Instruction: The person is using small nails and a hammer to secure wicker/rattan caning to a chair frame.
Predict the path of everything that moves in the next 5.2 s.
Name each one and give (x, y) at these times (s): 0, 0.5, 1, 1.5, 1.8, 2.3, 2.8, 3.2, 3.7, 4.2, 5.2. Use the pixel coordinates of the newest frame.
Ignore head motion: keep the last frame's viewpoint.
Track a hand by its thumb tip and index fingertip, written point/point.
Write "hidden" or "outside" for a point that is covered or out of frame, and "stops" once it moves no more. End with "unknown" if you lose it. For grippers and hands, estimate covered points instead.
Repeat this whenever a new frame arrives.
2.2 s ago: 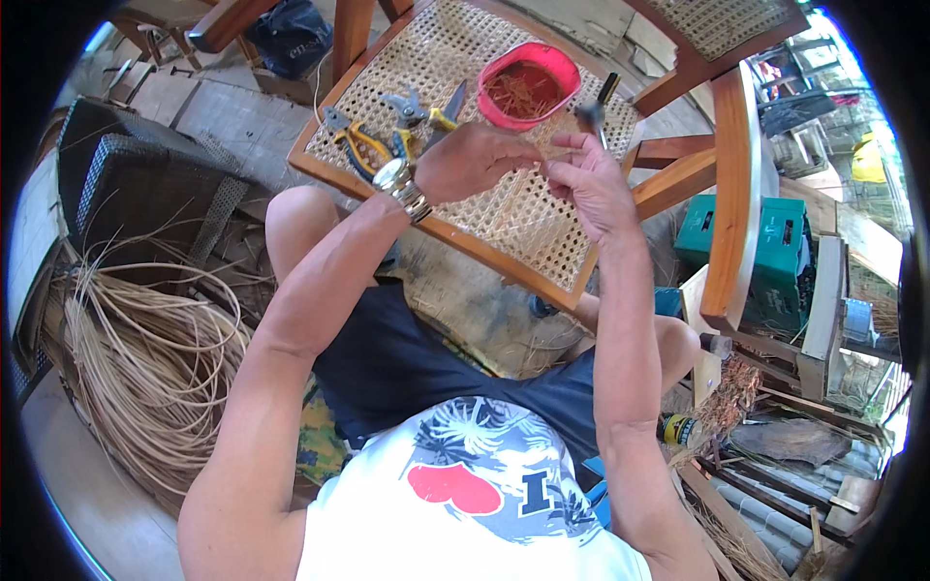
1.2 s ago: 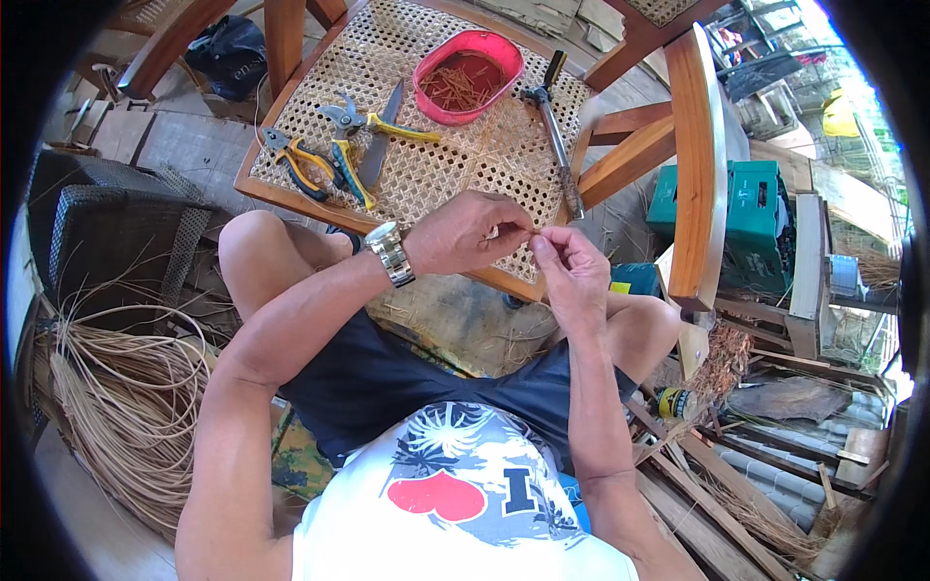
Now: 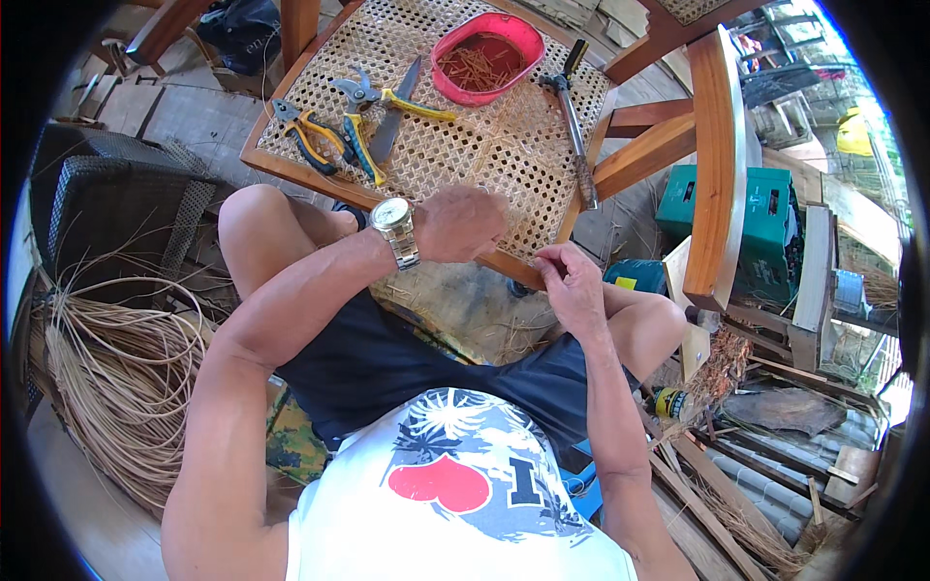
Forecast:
metal-handled hammer: (575, 139) (575, 139) (575, 139) (575, 139) (575, 139) (575, 139) (576, 134) (571, 126) (577, 299) stops
thin rattan binding strand: (312, 138) (344, 148) (342, 141) (343, 138) (348, 141) (341, 144) (336, 152) stops
left hand: (490, 252)/(485, 239) (520, 242)/(520, 236) (537, 233)/(537, 221) (509, 238)/(495, 231) (497, 230)/(488, 223) (489, 237)/(482, 231) (494, 246)/(487, 239) (496, 254)/(488, 248) (496, 248)/(489, 246) stops
right hand: (542, 263)/(541, 258) (537, 263)/(539, 255) (536, 263)/(537, 258) (530, 265)/(529, 258) (534, 262)/(535, 257) (531, 264)/(530, 259) (559, 168)/(579, 147) (563, 141)/(572, 134) (575, 322)/(584, 287) (576, 318)/(586, 284) (569, 326)/(588, 296)

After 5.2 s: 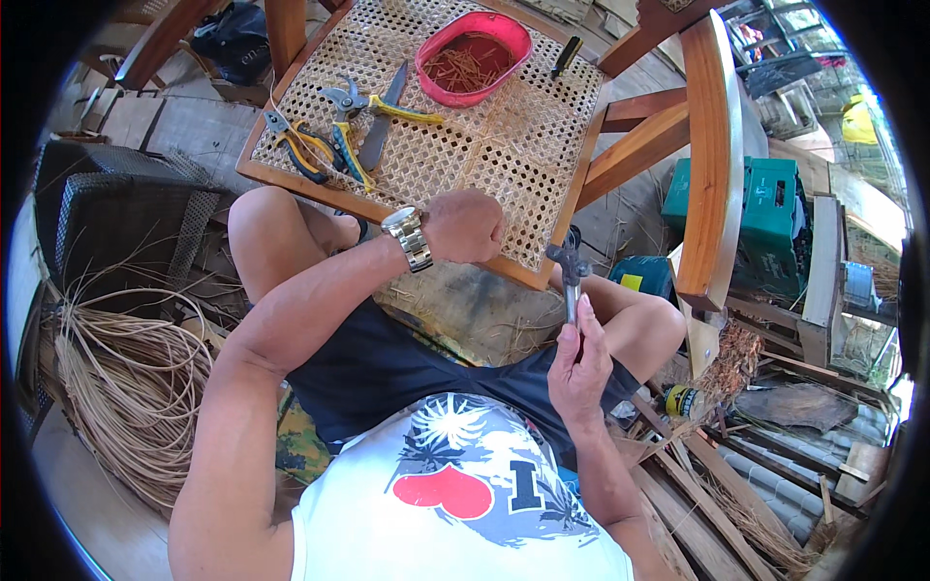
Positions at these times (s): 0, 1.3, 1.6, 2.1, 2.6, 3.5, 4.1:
metal-handled hammer: (571, 302) (556, 301) (556, 301) (587, 280) (587, 210) hidden hidden
thin rattan binding strand: (320, 161) (328, 161) (332, 156) (275, 112) stops
left hand: (492, 247)/(482, 243) (484, 243)/(473, 239) (485, 241)/(475, 230) (537, 262)/(532, 191) (487, 231)/(508, 168) (405, 68)/(398, 66) (429, 83)/(421, 79)
right hand: (564, 327)/(582, 296) (553, 323)/(568, 289) (553, 319)/(567, 285) (583, 296)/(597, 267) (577, 217)/(594, 191) (485, 71)/(493, 52) (494, 68)/(488, 60)

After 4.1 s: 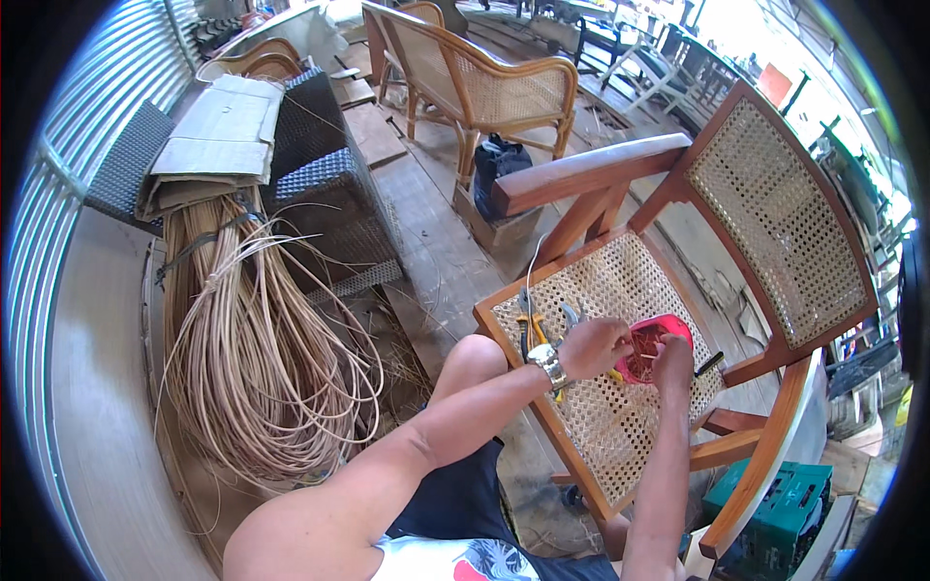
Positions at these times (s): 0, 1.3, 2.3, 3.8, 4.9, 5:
small nail: (650, 354) (640, 435) (646, 441) (647, 461) (652, 452) (650, 454)
left hand: (629, 348)/(624, 340) (638, 458)/(664, 435) (632, 456)/(651, 439) (633, 466)/(641, 457) (648, 457)/(649, 458) (646, 459)/(649, 459)
right hand: (661, 348)/(660, 339) (649, 440)/(659, 428) (642, 444)/(657, 427) (647, 461)/(656, 447) (653, 462)/(654, 456) (653, 462)/(655, 456)

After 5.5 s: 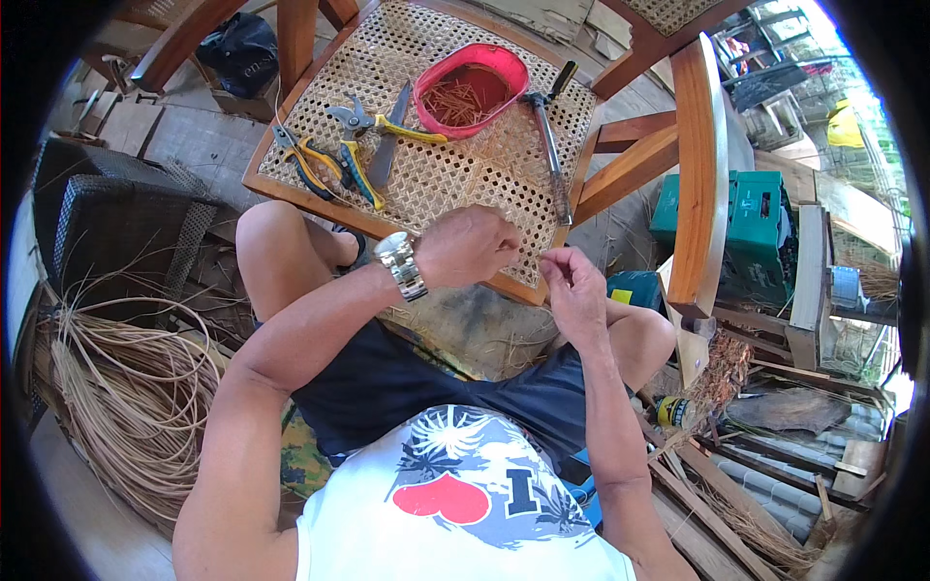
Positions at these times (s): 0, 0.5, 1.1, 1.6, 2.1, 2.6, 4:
metal-handled hammer: (554, 157) (554, 157) (554, 157) (554, 157) (554, 157) (554, 157) (596, 264)
thin rattan binding strand: (302, 157) (312, 175) (352, 154) (351, 141) (351, 152) (320, 158) (298, 154)
small nail: (539, 257) (517, 272) hidden hidden hidden hidden hidden
left hand: (507, 257)/(506, 248) (472, 259)/(470, 250) (523, 258)/(521, 250) (523, 248)/(519, 241) (487, 251)/(480, 243) (468, 255)/(468, 250) (500, 283)/(506, 272)
right hand: (545, 262)/(545, 258) (524, 279)/(525, 273) (516, 280)/(519, 274) (516, 278)/(520, 271) (518, 281)/(516, 271) (517, 282)/(513, 273) (594, 290)/(593, 284)

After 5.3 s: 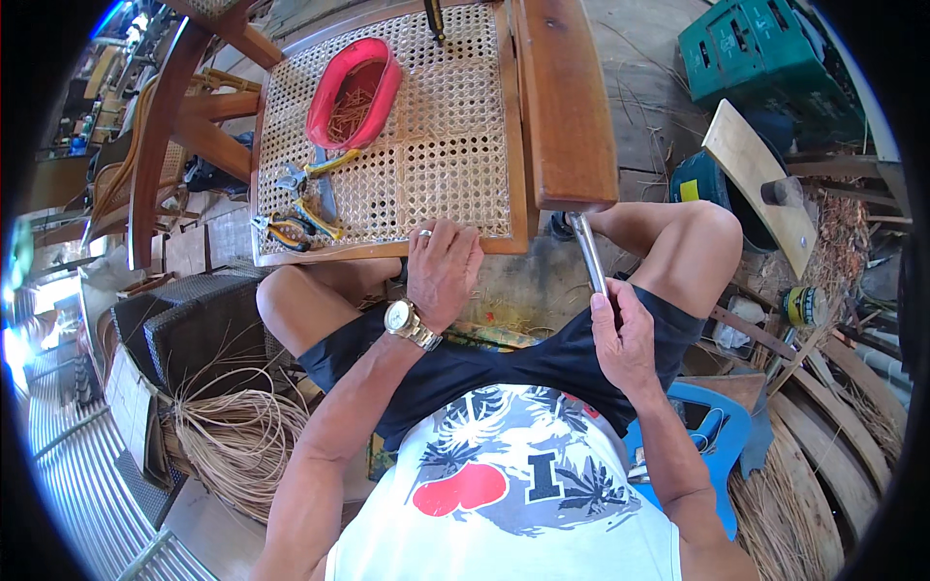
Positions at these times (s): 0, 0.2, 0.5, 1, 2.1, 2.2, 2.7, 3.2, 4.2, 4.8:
metal-handled hammer: (594, 270) (589, 270) (561, 276) (505, 266) (512, 268) (521, 259) (513, 255) (514, 261) (471, 117) (465, 114)
left hand: (472, 244)/(475, 234) (470, 249)/(473, 232) (452, 241)/(453, 229) (464, 236)/(461, 230) (464, 239)/(461, 233) (463, 237)/(460, 231) (456, 240)/(454, 233) (455, 235)/(442, 203) (379, 148)/(371, 137) (423, 161)/(410, 141)
right hand: (597, 296)/(597, 288) (589, 305)/(597, 287) (576, 314)/(578, 285) (553, 300)/(534, 259) (555, 301)/(539, 264) (554, 288)/(541, 252) (551, 295)/(535, 256) (553, 290)/(539, 253) (478, 152)/(475, 124) (477, 133)/(480, 124)

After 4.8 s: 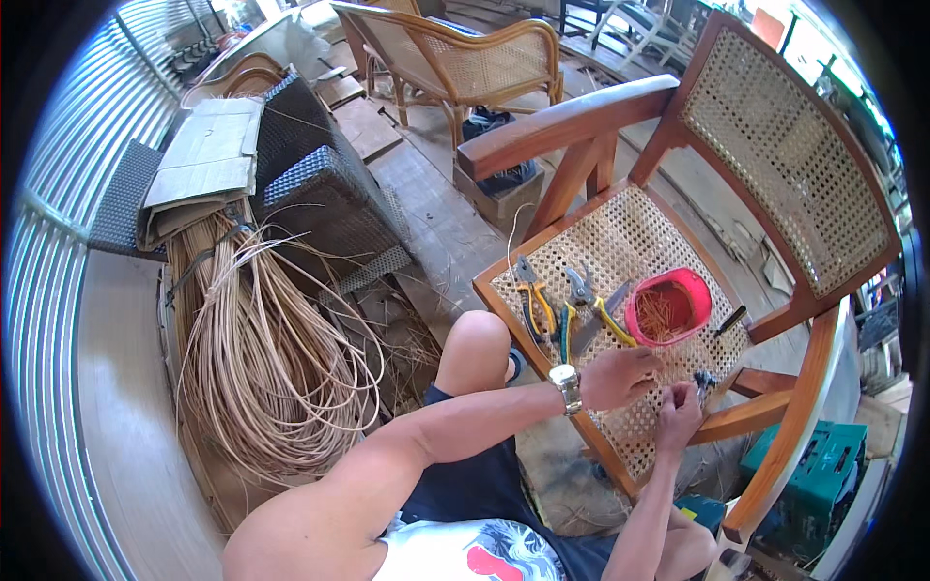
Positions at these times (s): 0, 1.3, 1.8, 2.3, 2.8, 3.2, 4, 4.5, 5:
small nail: hidden (660, 414) (656, 418) (651, 429) (655, 432) (664, 419) hidden hidden hidden
left hand: (651, 387)/(656, 365) (646, 431)/(666, 415) (641, 430)/(658, 417) (639, 430)/(646, 423) (646, 432)/(655, 426) (661, 411)/(664, 415) (626, 301)/(622, 300) (643, 343)/(641, 338) (649, 430)/(663, 422)
right hand: (667, 390)/(674, 387) (660, 417)/(665, 398) (653, 423)/(666, 401) (652, 429)/(664, 411) (662, 429)/(667, 418) (675, 423)/(670, 414) (570, 501)/(579, 503) (616, 468)/(615, 471) (668, 427)/(665, 427)

